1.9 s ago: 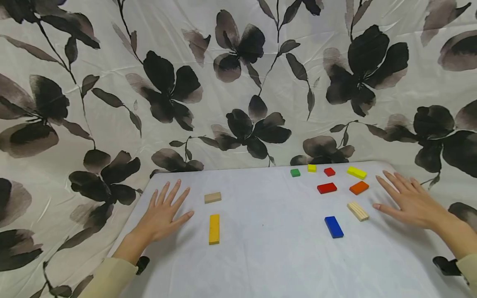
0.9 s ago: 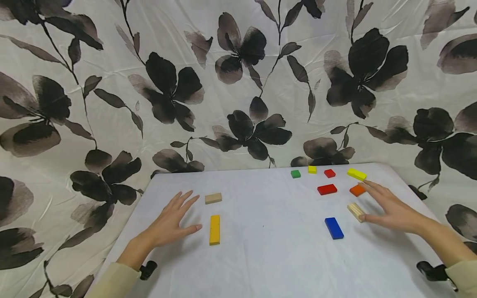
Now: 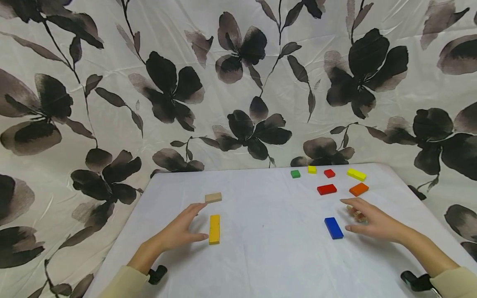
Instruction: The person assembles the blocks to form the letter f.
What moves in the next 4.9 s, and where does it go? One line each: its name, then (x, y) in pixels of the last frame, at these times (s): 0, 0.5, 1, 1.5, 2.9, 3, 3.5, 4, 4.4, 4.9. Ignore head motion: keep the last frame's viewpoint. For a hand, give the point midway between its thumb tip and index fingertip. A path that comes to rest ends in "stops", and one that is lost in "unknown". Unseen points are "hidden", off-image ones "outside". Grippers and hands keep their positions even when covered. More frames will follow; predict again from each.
long yellow block: (215, 229) (215, 229) (215, 229) (215, 229) (216, 228) (216, 227) (220, 228) (226, 226) (234, 223) (243, 222)
blue block: (333, 228) (333, 228) (333, 228) (334, 227) (331, 226) (330, 225) (326, 226) (319, 225) (314, 224) (305, 226)
left hand: (202, 218) (208, 223) (210, 227) (209, 228) (212, 228) (212, 228) (216, 227) (222, 226) (230, 224) (239, 223)
right hand: (332, 213) (326, 219) (324, 223) (324, 226) (322, 224) (321, 224) (316, 224) (310, 224) (305, 222) (297, 224)

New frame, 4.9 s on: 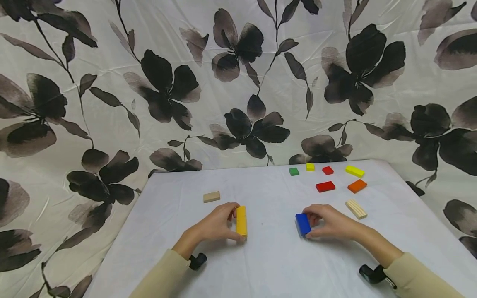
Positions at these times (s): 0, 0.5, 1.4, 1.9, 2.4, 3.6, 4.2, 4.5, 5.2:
long yellow block: (241, 221) (252, 223) (267, 225) stops
blue block: (303, 224) (296, 231) (288, 237) (286, 241) (285, 249) (277, 250) stops
left hand: (237, 223) (247, 225) (262, 224) stops
right hand: (296, 222) (288, 229) (280, 235) (278, 239) (277, 247) (269, 244) stops

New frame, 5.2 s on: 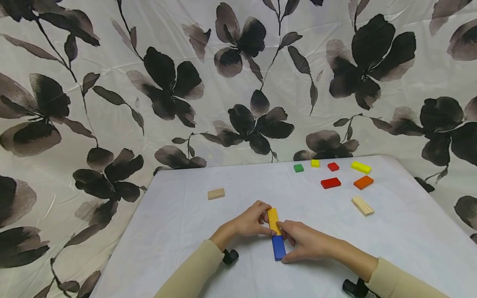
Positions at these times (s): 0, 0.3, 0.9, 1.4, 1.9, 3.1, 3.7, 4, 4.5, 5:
left hand: (267, 219) (267, 219) (267, 219) (267, 219) (267, 219) (265, 218) (261, 221) (260, 223) (264, 224) (271, 230)
right hand: (270, 241) (270, 241) (270, 241) (270, 241) (270, 240) (276, 237) (295, 231) (304, 221) (328, 205) (345, 201)

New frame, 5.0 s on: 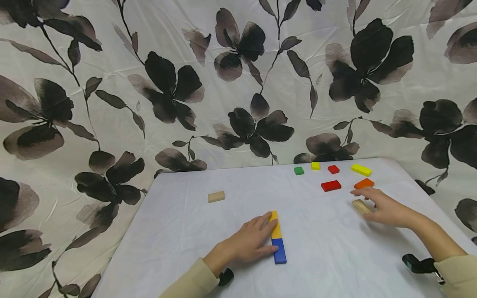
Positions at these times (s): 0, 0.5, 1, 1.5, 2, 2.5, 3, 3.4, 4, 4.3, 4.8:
striped natural wood block: (362, 208) (362, 208) (363, 209) (362, 209) (362, 208) (347, 203) (330, 200) (317, 199) (301, 198) (294, 198) (284, 201)
right hand: (346, 204) (354, 208) (352, 209) (351, 208) (352, 208) (337, 204) (320, 201) (308, 200) (293, 199) (286, 200) (276, 201)

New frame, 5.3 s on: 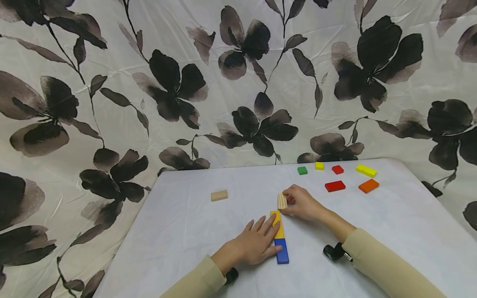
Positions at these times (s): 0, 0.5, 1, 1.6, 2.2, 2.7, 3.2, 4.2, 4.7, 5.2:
right hand: (274, 201) (272, 203) (274, 199) (270, 199) (268, 199) (268, 199) (268, 200) (272, 198) (278, 201) (294, 202)

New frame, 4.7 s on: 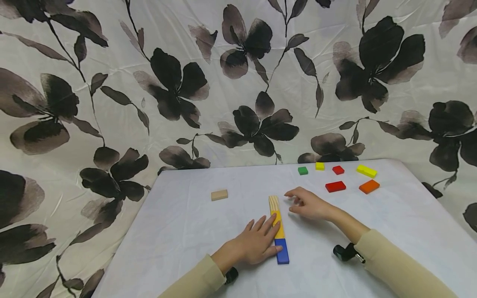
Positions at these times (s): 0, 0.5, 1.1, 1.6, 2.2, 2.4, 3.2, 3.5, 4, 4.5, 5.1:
red rectangular block: (335, 186) (335, 186) (335, 186) (335, 186) (335, 186) (335, 186) (334, 187) (334, 188) (327, 189) (315, 191) (300, 196)
right hand: (279, 201) (295, 201) (316, 197) (327, 191) (330, 186) (329, 185) (325, 187) (325, 189) (319, 191) (308, 193) (294, 197)

